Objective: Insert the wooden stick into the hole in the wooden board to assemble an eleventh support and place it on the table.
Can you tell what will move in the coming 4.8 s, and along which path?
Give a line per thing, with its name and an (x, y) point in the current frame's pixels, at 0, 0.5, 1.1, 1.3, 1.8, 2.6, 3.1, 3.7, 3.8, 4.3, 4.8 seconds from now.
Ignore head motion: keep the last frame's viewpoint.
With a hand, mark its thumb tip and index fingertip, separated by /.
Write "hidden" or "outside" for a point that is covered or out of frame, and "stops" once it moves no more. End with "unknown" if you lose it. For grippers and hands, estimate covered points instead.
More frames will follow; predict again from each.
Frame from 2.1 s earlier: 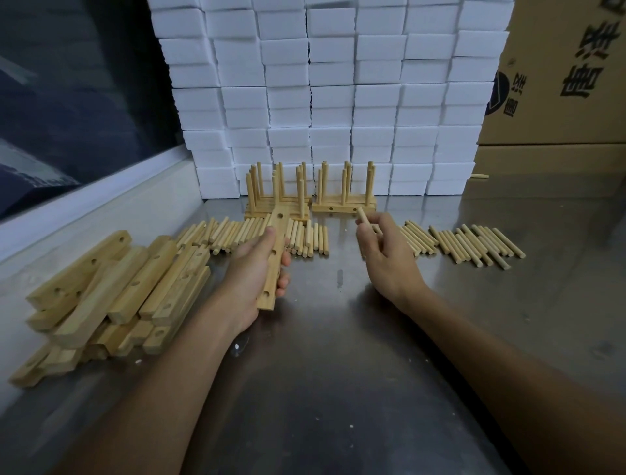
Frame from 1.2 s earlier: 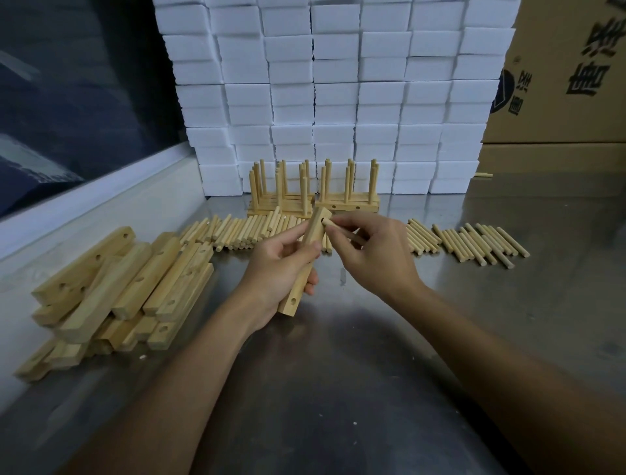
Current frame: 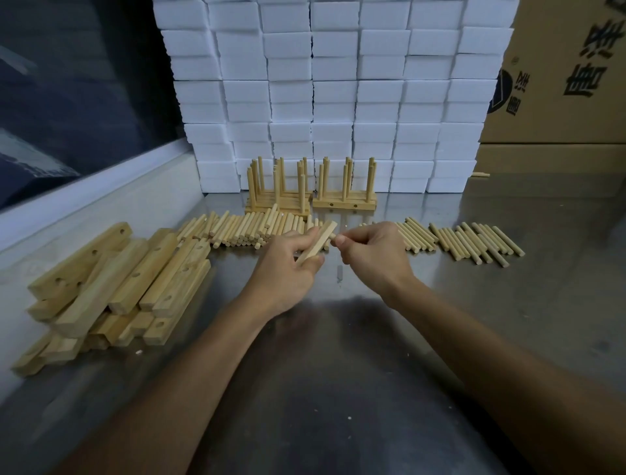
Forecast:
wooden board with holes: (310, 252) (295, 267) (295, 269) (280, 270) (269, 262) (270, 262) (271, 254) (275, 254) (280, 250) (297, 245) (304, 239)
wooden stick: (335, 238) (327, 235) (324, 243) (319, 238) (301, 216) (302, 215) (273, 191) (279, 191) (285, 190) (316, 193) (336, 201)
wooden stick: hidden hidden hidden hidden hidden (337, 247) (355, 224) (362, 223) (364, 222) (328, 233) (324, 245)
left hand: (321, 252)/(319, 223) (307, 238)/(316, 216) (309, 249)/(315, 224) (290, 242)/(291, 229) (275, 242)/(282, 246) (276, 251)/(282, 246) (271, 237)/(281, 233) (282, 239)/(284, 234) (283, 238)/(286, 235) (300, 251)/(306, 241) (309, 251)/(315, 236)
right hand: (338, 234)/(331, 241) (329, 235)/(331, 242) (327, 241)/(322, 257) (344, 219)/(333, 226) (332, 244)/(332, 227) (332, 252)/(346, 249) (342, 245)/(344, 247) (353, 228)/(346, 238) (358, 225)/(351, 224) (326, 231)/(319, 221) (314, 244)/(310, 239)

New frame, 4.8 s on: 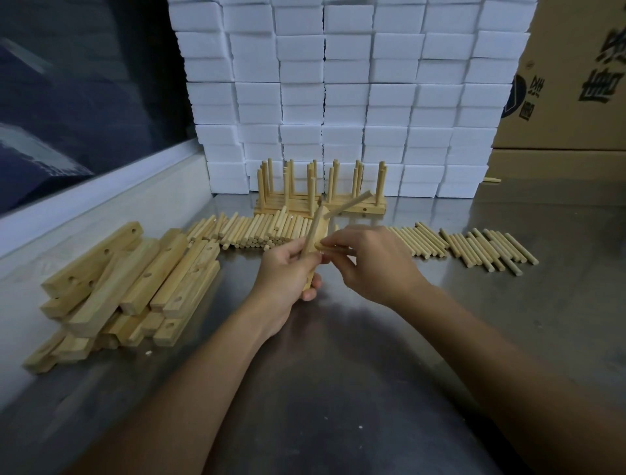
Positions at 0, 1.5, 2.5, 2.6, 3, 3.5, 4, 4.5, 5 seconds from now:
wooden board with holes: (314, 243) (320, 251) (301, 245) (288, 240) (268, 239) (267, 236) (279, 233) (277, 240) (287, 232)
wooden stick: (347, 205) (363, 231) (341, 220) (321, 214) (292, 205) (288, 199) (286, 184) (263, 186) (296, 176)
wooden stick: (335, 249) (331, 256) (323, 249) (322, 244) (300, 231) (297, 226) (291, 214) (280, 206) (300, 204)
wooden stick: (335, 236) (335, 236) (335, 236) (335, 236) (335, 236) (340, 249) (348, 240) (369, 216) (362, 231)
left hand: (319, 254)/(326, 239) (323, 259)/(339, 245) (306, 254)/(312, 241) (295, 250)/(294, 238) (280, 250)/(283, 245) (276, 244)/(279, 238) (280, 235)/(284, 240) (289, 248)/(297, 246) (285, 245)/(295, 246)
right hand: (324, 248)/(320, 243) (331, 249)/(328, 265) (329, 242)/(335, 258) (328, 244)/(335, 241) (313, 258)/(324, 243) (346, 253)/(359, 265) (369, 257)/(365, 234) (376, 218)/(362, 231) (353, 229)/(352, 227)

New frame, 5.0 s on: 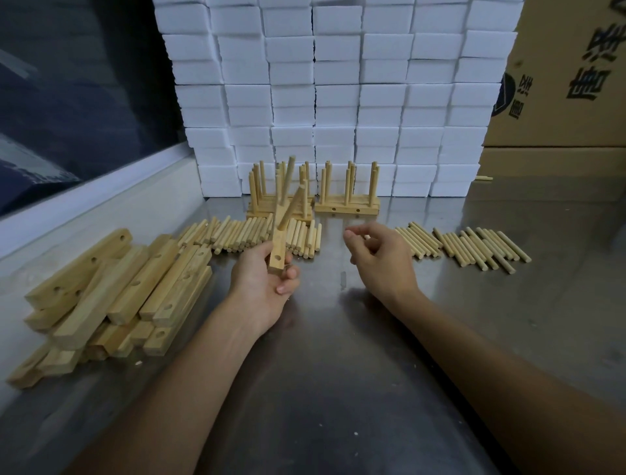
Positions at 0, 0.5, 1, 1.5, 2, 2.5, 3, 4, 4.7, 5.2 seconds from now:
wooden board with holes: (280, 235) (281, 240) (276, 238) (278, 234) (284, 234) (297, 234) (292, 231) (270, 231) (277, 233) (350, 211)
wooden stick: (288, 178) (313, 200) (304, 191) (306, 190) (315, 196) (330, 207) (324, 205) (288, 191) (269, 184) (329, 176)
wooden stick: (291, 207) (315, 226) (305, 220) (309, 222) (317, 227) (327, 241) (326, 241) (299, 222) (301, 207) (361, 183)
wooden stick: (354, 233) (311, 247) (303, 265) (291, 262) (297, 265) (306, 275) (300, 275) (314, 255) (333, 226) (392, 187)
left hand: (278, 248)/(288, 249) (282, 246)/(295, 252) (269, 234)/(289, 256) (268, 236)/(284, 264) (273, 237)/(290, 260) (287, 235)/(301, 260) (276, 233)/(293, 256) (268, 229)/(282, 245) (293, 236)/(291, 237) (297, 264)/(297, 265)
right hand: (346, 231)/(345, 228) (305, 249)/(302, 245) (303, 268)/(301, 269) (293, 253)/(289, 263) (304, 258)/(312, 273) (313, 270)/(314, 290) (306, 270)/(302, 289) (315, 245)/(327, 231) (316, 251)/(313, 256) (384, 210)/(381, 213)

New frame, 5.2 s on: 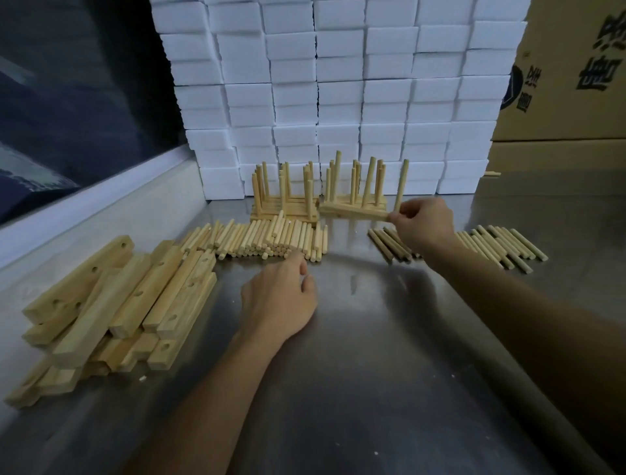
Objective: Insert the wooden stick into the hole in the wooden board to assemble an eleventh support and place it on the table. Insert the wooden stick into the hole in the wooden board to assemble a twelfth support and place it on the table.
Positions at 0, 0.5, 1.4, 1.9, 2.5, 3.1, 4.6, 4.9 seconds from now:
wooden stick: (335, 176) (332, 186) stops
wooden stick: (401, 186) (385, 186) stops
wooden board with holes: (188, 294) (188, 294) (188, 294) (188, 294) (189, 313) (300, 271) (313, 291) (323, 284)
wooden stick: (379, 247) (379, 247) (379, 247) (379, 247) (379, 247) (370, 254) (372, 254) (365, 250)
left hand: (305, 269)/(305, 269) (308, 268)/(306, 272) (306, 270)/(304, 276) (235, 273)/(222, 255) (244, 274)/(244, 256) (296, 240)/(294, 222) (322, 233)/(325, 265) (328, 250)/(339, 250)
right hand: (392, 210)/(390, 213) (384, 208)/(385, 208) (391, 199)/(384, 201) (416, 243)/(409, 243) (409, 246)/(403, 246) (376, 260)/(385, 265) (358, 249)/(359, 250) (357, 247)/(360, 248)

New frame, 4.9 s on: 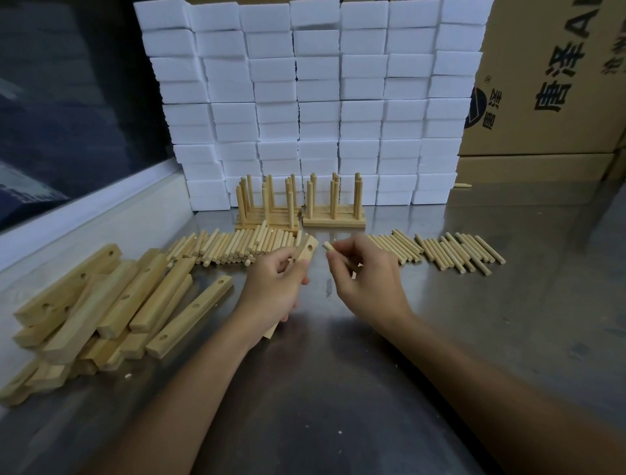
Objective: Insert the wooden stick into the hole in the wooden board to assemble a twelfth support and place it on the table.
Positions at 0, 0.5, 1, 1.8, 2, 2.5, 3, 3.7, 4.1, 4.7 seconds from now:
wooden board with holes: (291, 282) (294, 287) (303, 278) (309, 279) (312, 279) (287, 288) (295, 291) (284, 282) (276, 277) (279, 276)
wooden stick: (339, 256) (324, 256) (328, 261) (329, 267) (332, 266) (316, 255) (324, 259) (321, 248) (309, 240) (301, 223)
left hand: (303, 255)/(313, 255) (311, 264)/(315, 240) (315, 273)/(319, 247) (316, 277)/(338, 262) (316, 278)/(326, 254) (296, 257)/(304, 255) (297, 260)/(300, 248) (285, 258)/(289, 252) (280, 265)/(286, 258) (275, 256)/(284, 256)
right hand: (329, 251)/(332, 252) (330, 262)/(330, 262) (340, 269)/(334, 270) (338, 271)/(334, 272) (340, 264)/(333, 270) (321, 252)/(328, 256) (334, 255)/(335, 274) (336, 253)/(337, 250) (375, 265)/(381, 273) (377, 263)/(377, 261)

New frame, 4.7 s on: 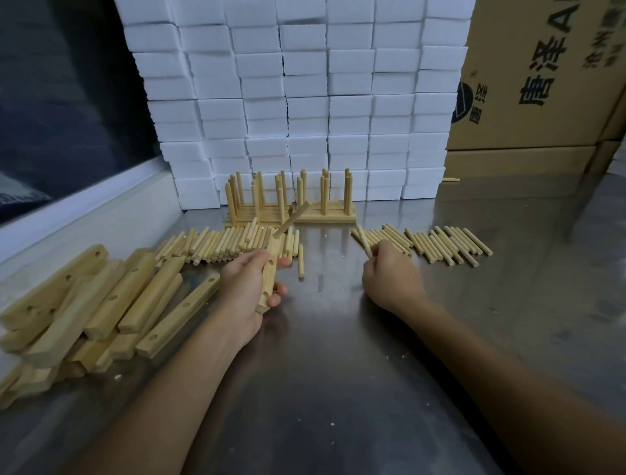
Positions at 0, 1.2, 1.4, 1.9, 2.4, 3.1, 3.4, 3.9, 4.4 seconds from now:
wooden board with holes: (269, 271) (272, 266) (278, 265) (272, 255) (291, 250) (297, 255) (303, 256) stops
wooden stick: (291, 219) (300, 215) (294, 207) (286, 200) (324, 209) (343, 234) (347, 240) (349, 244) (351, 239)
wooden stick: (365, 242) (353, 245) (359, 240) (341, 232) (308, 252) (314, 259) (319, 262) stops
left hand: (266, 253)/(275, 252) (272, 258)/(278, 245) (275, 255)/(282, 252) (270, 251)/(275, 248) (286, 252)/(296, 266) (295, 262)/(305, 266) (300, 266)/(308, 273) (303, 267)/(309, 263) (304, 265)/(310, 259)
right hand: (368, 257)/(368, 255) (347, 241)/(345, 241) (361, 243)/(353, 242) (345, 240)/(335, 236) (317, 256)/(310, 264) (321, 261)/(334, 279) (332, 255)/(323, 277) (334, 256)/(325, 275) (331, 248)/(325, 274)

